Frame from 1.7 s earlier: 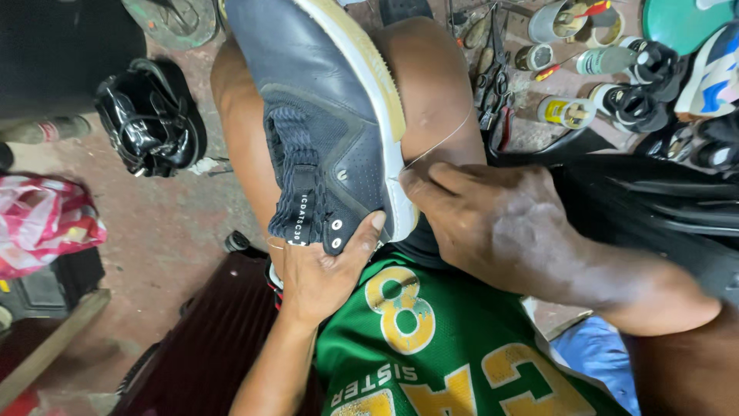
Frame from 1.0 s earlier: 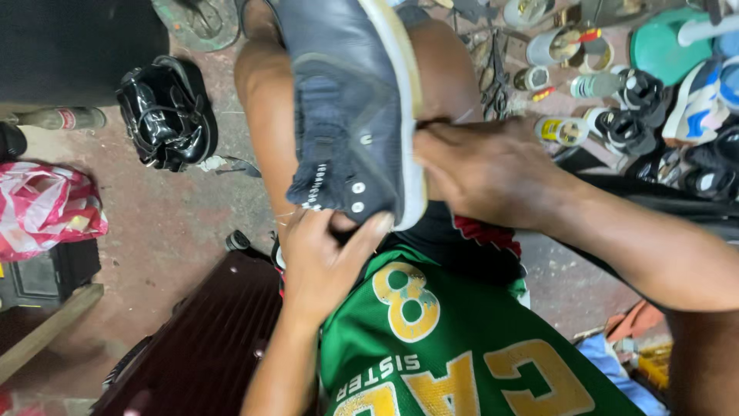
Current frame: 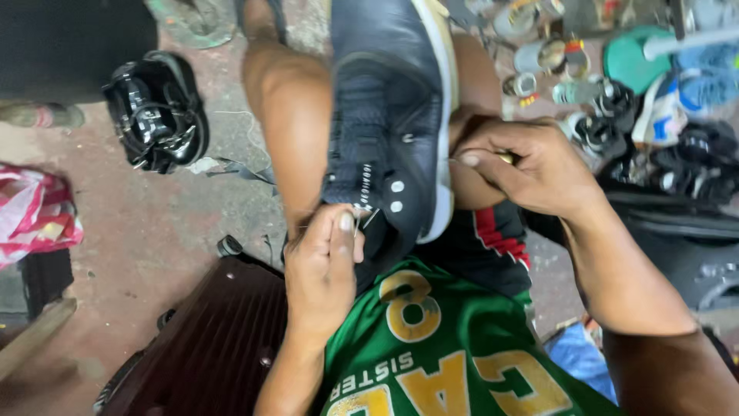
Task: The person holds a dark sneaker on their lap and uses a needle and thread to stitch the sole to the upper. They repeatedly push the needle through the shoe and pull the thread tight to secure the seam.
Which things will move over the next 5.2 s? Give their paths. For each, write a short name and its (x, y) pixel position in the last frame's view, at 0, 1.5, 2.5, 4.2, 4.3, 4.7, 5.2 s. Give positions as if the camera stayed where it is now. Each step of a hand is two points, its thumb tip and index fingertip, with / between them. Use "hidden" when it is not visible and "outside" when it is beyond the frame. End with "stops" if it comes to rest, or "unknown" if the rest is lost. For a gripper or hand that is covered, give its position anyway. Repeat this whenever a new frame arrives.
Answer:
dark navy sneaker with white and gum sole: (390, 116) (402, 110) (403, 109) (423, 89) (419, 90) (414, 93) (408, 108)
stitching awl with wooden handle: (499, 156) hidden (486, 149) hidden hidden hidden (499, 173)
white stitching thread: (367, 220) (521, 107) (513, 114) (581, 106) (506, 131) (557, 112) (531, 163)
left hand: (347, 227)/(358, 229) (414, 183)/(408, 155) (414, 184)/(412, 169) (501, 207)/(486, 100) (501, 206)/(483, 96) (496, 196)/(495, 114) (396, 227)/(387, 235)
right hand: (468, 158)/(463, 154) (481, 172)/(474, 162) (475, 163)/(524, 148) unknown

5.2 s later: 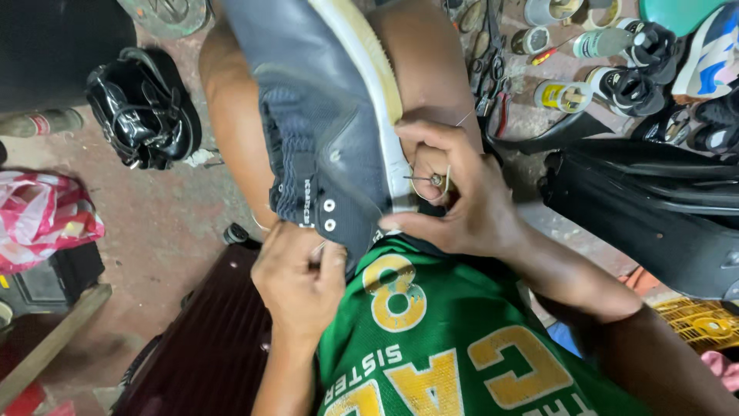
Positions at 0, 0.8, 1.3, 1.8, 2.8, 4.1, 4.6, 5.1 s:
dark navy sneaker with white and gum sole: (329, 116) (316, 112) (317, 110) (315, 122) (300, 99) (314, 122) (315, 122) (314, 114)
stitching awl with wooden handle: (435, 180) (416, 173) (417, 176) (444, 176) hidden (393, 167) (392, 166) (419, 151)
white stitching thread: (427, 191) (411, 143) (416, 145) (411, 150) (417, 110) (427, 126) stops
left hand: (333, 239)/(325, 247) (286, 201)/(270, 172) (306, 204)/(303, 198) (324, 199)/(319, 204) (335, 188)/(300, 138) (345, 204)/(333, 165) (348, 205)/(345, 175) (360, 198)/(347, 167)
right hand: (389, 222)/(411, 130) (364, 205)/(392, 121) (361, 211)/(387, 122) (398, 216)/(412, 132) (336, 147)/(357, 160) (412, 179)/(395, 158) stops

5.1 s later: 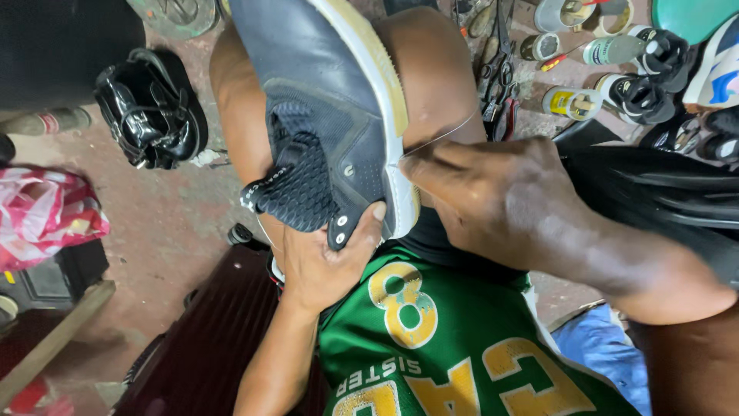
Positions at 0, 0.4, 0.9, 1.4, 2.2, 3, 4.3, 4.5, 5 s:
dark navy sneaker with white and gum sole: (335, 121) (327, 122) (382, 108) (392, 111) (373, 113) (343, 118) (342, 122) (342, 123) (343, 116)
stitching awl with wooden handle: (441, 161) (464, 149) (493, 135) (504, 132) (494, 134) hidden hidden (413, 160) (439, 147)
white stitching thread: (445, 134) (384, 172) (307, 221) (353, 227) (346, 239) hidden (476, 109) (476, 108) (430, 142)
left hand: (380, 208)/(367, 176) (369, 197)/(362, 171) (219, 262)/(202, 257) (291, 276)/(296, 277) (259, 278)/(283, 275) (363, 196)/(354, 165) (375, 208)/(360, 185) (373, 203)/(361, 181) (362, 199)/(355, 170)
right hand: (438, 194)/(412, 166) (397, 166)/(403, 156) (465, 143)/(460, 132) (465, 136)/(473, 135) (455, 141)/(459, 136) (440, 165)/(436, 155) (426, 176)/(434, 152) (415, 175)/(434, 158) (437, 168)/(480, 144)

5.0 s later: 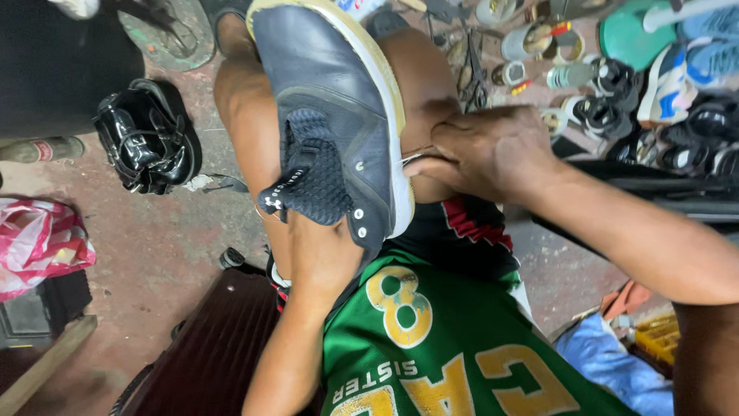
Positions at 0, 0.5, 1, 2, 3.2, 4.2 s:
dark navy sneaker with white and gum sole: (338, 127) (348, 121) (356, 116) (329, 121) (348, 133) (349, 153)
stitching awl with wooden handle: (421, 155) hidden hidden hidden (443, 183) (453, 175)
white stitching thread: (413, 156) (427, 161) (421, 174) (442, 147) (426, 159) (420, 158)
left hand: (357, 199)/(350, 174) (442, 217)/(431, 192) (416, 185)/(414, 159) (463, 211)/(419, 110) (312, 236)/(299, 276) (317, 271)/(301, 264)
right hand: (421, 173)/(457, 151) (456, 167)/(468, 160) (421, 195)/(427, 157) (655, 0)/(646, 7) (394, 218)/(415, 138) (406, 199)/(422, 139)

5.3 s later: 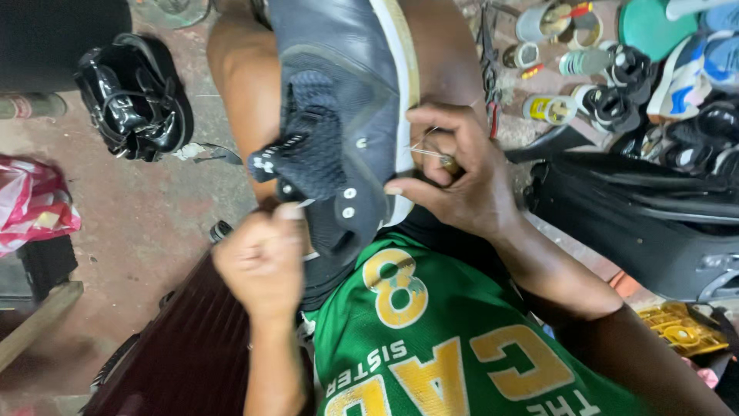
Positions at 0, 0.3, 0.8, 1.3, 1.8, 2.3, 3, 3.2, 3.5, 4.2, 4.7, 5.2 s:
dark navy sneaker with white and gum sole: (346, 110) (344, 108) (347, 103) (345, 106) (320, 103) (321, 95) (355, 126) (385, 120) (387, 123) (365, 159) (402, 144) (421, 117)
stitching awl with wooden handle: (445, 161) (442, 161) (488, 153) (512, 151) (413, 150) (441, 175) (476, 207) hidden hidden hidden hidden hidden
white stitching thread: (423, 148) (276, 217) (394, 152) (400, 170) (419, 106) hidden hidden hidden (315, 230) (493, 116) stops
left hand: (291, 214)/(277, 255) (250, 223)/(249, 230) (358, 186)/(348, 171) (356, 196)/(354, 161) (354, 182)/(330, 141) (350, 184)/(319, 134) (381, 245)/(362, 199) (415, 276)/(396, 261) (243, 260)/(186, 219) (246, 128)/(156, 103) (264, 86)/(169, 46) (262, 89)/(213, 67)
right hand: (389, 182)/(416, 113) (386, 188)/(411, 117) (434, 192)/(460, 113) (479, 147)/(484, 163) (377, 126)/(398, 148) (424, 60)/(430, 88) (456, 220)/(452, 157) (468, 185)/(424, 147) (450, 175)/(407, 162) (456, 186)/(406, 174) (483, 180)/(431, 167) (479, 161)/(432, 136)

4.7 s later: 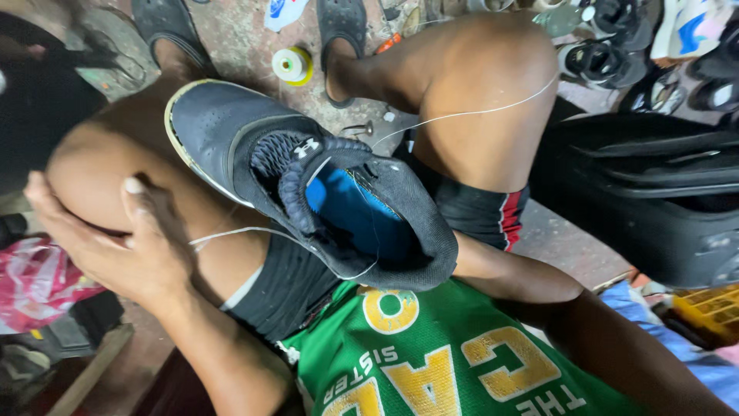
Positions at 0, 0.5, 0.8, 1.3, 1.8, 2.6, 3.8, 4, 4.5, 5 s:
dark navy sneaker with white and gum sole: (312, 185) (313, 160) (294, 145) (152, 150) outside (239, 155) (232, 162) (226, 162) (215, 157) (219, 163)
stitching awl with wooden handle: hidden hidden hidden hidden hidden hidden (287, 189) (286, 185) (271, 183) hidden
left hand: (135, 180)/(29, 178) (113, 195)/(70, 185) (251, 259)/(256, 229) (164, 221)/(183, 208) (14, 308)/(27, 263) (253, 222)/(266, 206) (256, 230)/(247, 196) (258, 228)/(242, 190) (257, 221)/(248, 192) (263, 246)/(250, 228)
right hand: (397, 207)/(356, 196) (377, 194)/(340, 170) (343, 195)/(330, 152) (293, 216)/(285, 184) (230, 159)/(220, 145) (392, 169)/(381, 145) (319, 210)/(291, 183) (324, 214)/(293, 183) (304, 198)/(278, 182) (306, 178)/(299, 173)

